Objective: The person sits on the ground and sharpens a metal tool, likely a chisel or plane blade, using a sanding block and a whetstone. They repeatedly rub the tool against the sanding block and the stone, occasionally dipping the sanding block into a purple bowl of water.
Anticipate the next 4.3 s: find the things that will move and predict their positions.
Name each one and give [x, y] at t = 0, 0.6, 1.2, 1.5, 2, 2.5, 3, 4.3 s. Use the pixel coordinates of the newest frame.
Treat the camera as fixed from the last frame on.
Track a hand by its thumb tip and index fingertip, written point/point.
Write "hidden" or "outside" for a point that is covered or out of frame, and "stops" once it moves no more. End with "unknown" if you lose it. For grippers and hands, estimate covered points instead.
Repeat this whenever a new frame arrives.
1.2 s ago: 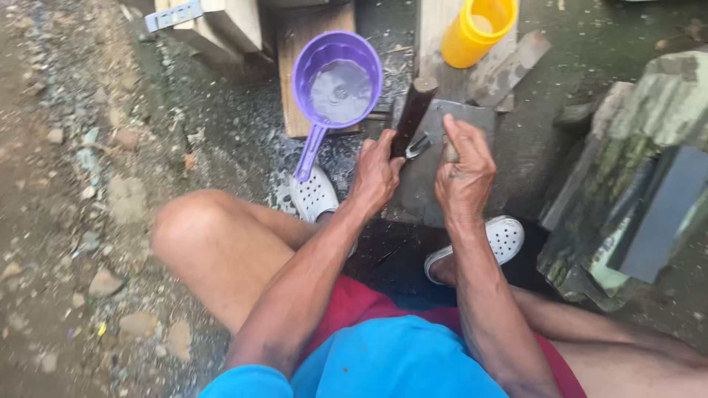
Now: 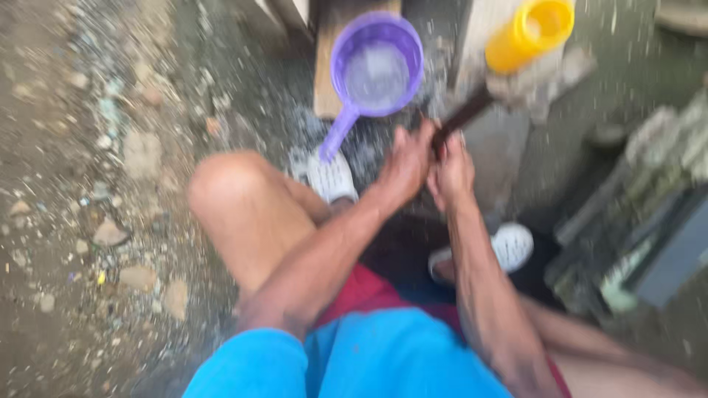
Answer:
metal tool with dark wooden handle: [456, 119] [458, 87] [464, 108] [476, 121] [472, 157] [476, 158] [467, 153] [465, 163]
left hand: [431, 148]/[434, 135] [425, 124]/[427, 132] [426, 147]/[434, 133] [425, 142]/[435, 135] [432, 142]/[451, 135] [434, 135]/[454, 134] [431, 141]/[446, 134] [438, 136]/[451, 133]
right hand: [458, 143]/[431, 146] [461, 132]/[437, 149] [436, 170]/[442, 141] [468, 163]/[476, 145] [430, 181]/[436, 154] [429, 178]/[438, 152] [473, 212]/[474, 192] [423, 185]/[424, 157]

